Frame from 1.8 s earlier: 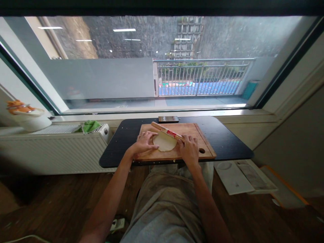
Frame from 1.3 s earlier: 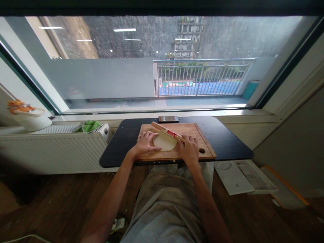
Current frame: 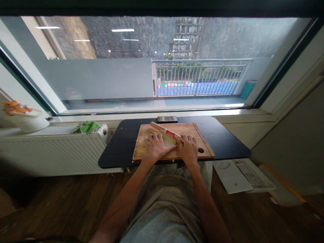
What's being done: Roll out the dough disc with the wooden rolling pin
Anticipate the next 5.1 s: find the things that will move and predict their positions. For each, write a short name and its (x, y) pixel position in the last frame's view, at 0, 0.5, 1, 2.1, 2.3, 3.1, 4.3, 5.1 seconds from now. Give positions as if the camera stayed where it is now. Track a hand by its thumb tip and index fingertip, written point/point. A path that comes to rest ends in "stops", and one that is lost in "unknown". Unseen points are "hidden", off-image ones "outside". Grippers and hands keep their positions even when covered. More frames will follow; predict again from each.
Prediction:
wooden rolling pin with red label: (170, 134) (169, 134) (164, 134) (166, 134) (164, 135) (159, 142) (157, 146) (156, 147)
left hand: (177, 145)/(162, 134) (165, 149)/(162, 140) (158, 128)/(158, 129) (163, 134)/(165, 133) (161, 134)/(161, 132) (154, 140)/(158, 136) (153, 145)/(155, 139) (154, 145)/(154, 139)
right hand: (178, 139)/(179, 136) (178, 139)/(178, 137) (176, 141)/(177, 143) (171, 138)/(172, 132) (170, 144)/(169, 133) (165, 141)/(170, 132) (174, 142)/(176, 135) (175, 140)/(177, 129)

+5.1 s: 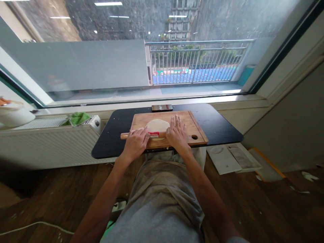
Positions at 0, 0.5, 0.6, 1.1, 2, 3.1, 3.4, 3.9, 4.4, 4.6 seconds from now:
wooden rolling pin with red label: (151, 135) (151, 134) (151, 133) (152, 135) (152, 134) (151, 133) (152, 135) (152, 135) (155, 126) (155, 127)
left hand: (149, 133)/(149, 128) (151, 134)/(149, 128) (151, 135)/(150, 127) (152, 137)/(151, 128) (151, 137)/(150, 130) (150, 137)/(150, 129) (150, 136)/(151, 130) (146, 134)/(149, 127) (141, 120)/(142, 117) (140, 121)/(141, 121)
right hand: (170, 128)/(172, 117) (168, 123)/(170, 114) (168, 122)/(169, 113) (171, 131)/(174, 124) (173, 128)/(175, 120) (169, 123)/(165, 117) (172, 131)/(168, 123) (172, 130)/(168, 125) (172, 118)/(168, 116) (171, 120)/(167, 117)

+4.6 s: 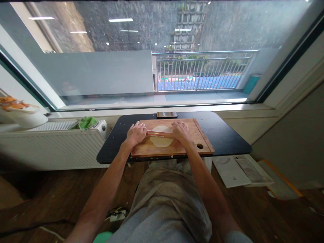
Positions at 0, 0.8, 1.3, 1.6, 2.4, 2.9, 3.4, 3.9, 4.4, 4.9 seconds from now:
left hand: (145, 127)/(146, 127) (144, 128)/(145, 121) (145, 128)/(146, 122) (146, 127)/(147, 124) (146, 129)/(148, 128) (147, 122)/(147, 119) (149, 127)/(151, 125) (151, 124)/(152, 124) (152, 123)/(152, 124) (153, 138)/(153, 133)
right hand: (176, 127)/(172, 124) (178, 128)/(176, 121) (174, 127)/(170, 124) (173, 126)/(170, 122) (171, 131)/(171, 131) (172, 119)/(171, 119) (171, 126)/(170, 126) (171, 128)/(171, 128) (172, 124)/(171, 126) (171, 136)/(172, 131)

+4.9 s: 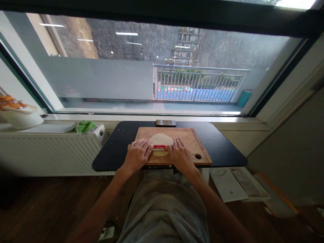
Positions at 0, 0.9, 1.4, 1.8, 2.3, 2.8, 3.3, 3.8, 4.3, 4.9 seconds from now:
wooden rolling pin with red label: (157, 148) (156, 154) (155, 151) (156, 153) (154, 151) (156, 155) (154, 150) (156, 153) (154, 149) (156, 153)
left hand: (151, 147)/(151, 142) (151, 154)/(153, 147) (152, 156)/(153, 146) (152, 157)/(154, 148) (153, 158)/(154, 147) (153, 157)/(154, 148) (154, 156)/(153, 145) stops
right hand: (169, 145)/(171, 140) (171, 154)/(167, 147) (167, 142)/(164, 143) (168, 154)/(168, 147) (163, 140)/(162, 140) (164, 155)/(166, 145) (162, 140)/(162, 136) (166, 154)/(167, 144) (162, 139)/(162, 136) (166, 150)/(166, 142)

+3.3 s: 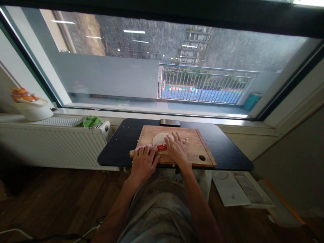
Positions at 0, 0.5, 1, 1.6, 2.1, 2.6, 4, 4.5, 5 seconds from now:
right hand: (166, 139)/(166, 135) (170, 153)/(171, 143) (167, 138)/(166, 135) (170, 149)/(170, 141) (170, 143)/(169, 138) (170, 147)/(170, 139) (170, 141)/(169, 142) (170, 148)/(171, 143) (168, 140)/(168, 139)

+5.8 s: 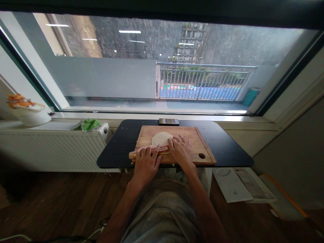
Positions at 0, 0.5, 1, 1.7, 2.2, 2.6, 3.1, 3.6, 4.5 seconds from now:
left hand: (160, 155)/(160, 145) (160, 155)/(161, 145) (160, 155)/(161, 145) (160, 155)/(161, 145) (160, 155)/(161, 146) (160, 155)/(161, 146) (160, 155)/(160, 146) (154, 138)/(153, 140) (155, 145)/(155, 143)
right hand: (170, 140)/(168, 141) (169, 147)/(170, 140) (171, 149)/(172, 141) (171, 147)/(173, 141) (174, 151)/(176, 149) (175, 150)/(176, 148) (179, 148)/(178, 150) (182, 139)/(179, 141) (160, 139)/(162, 142)

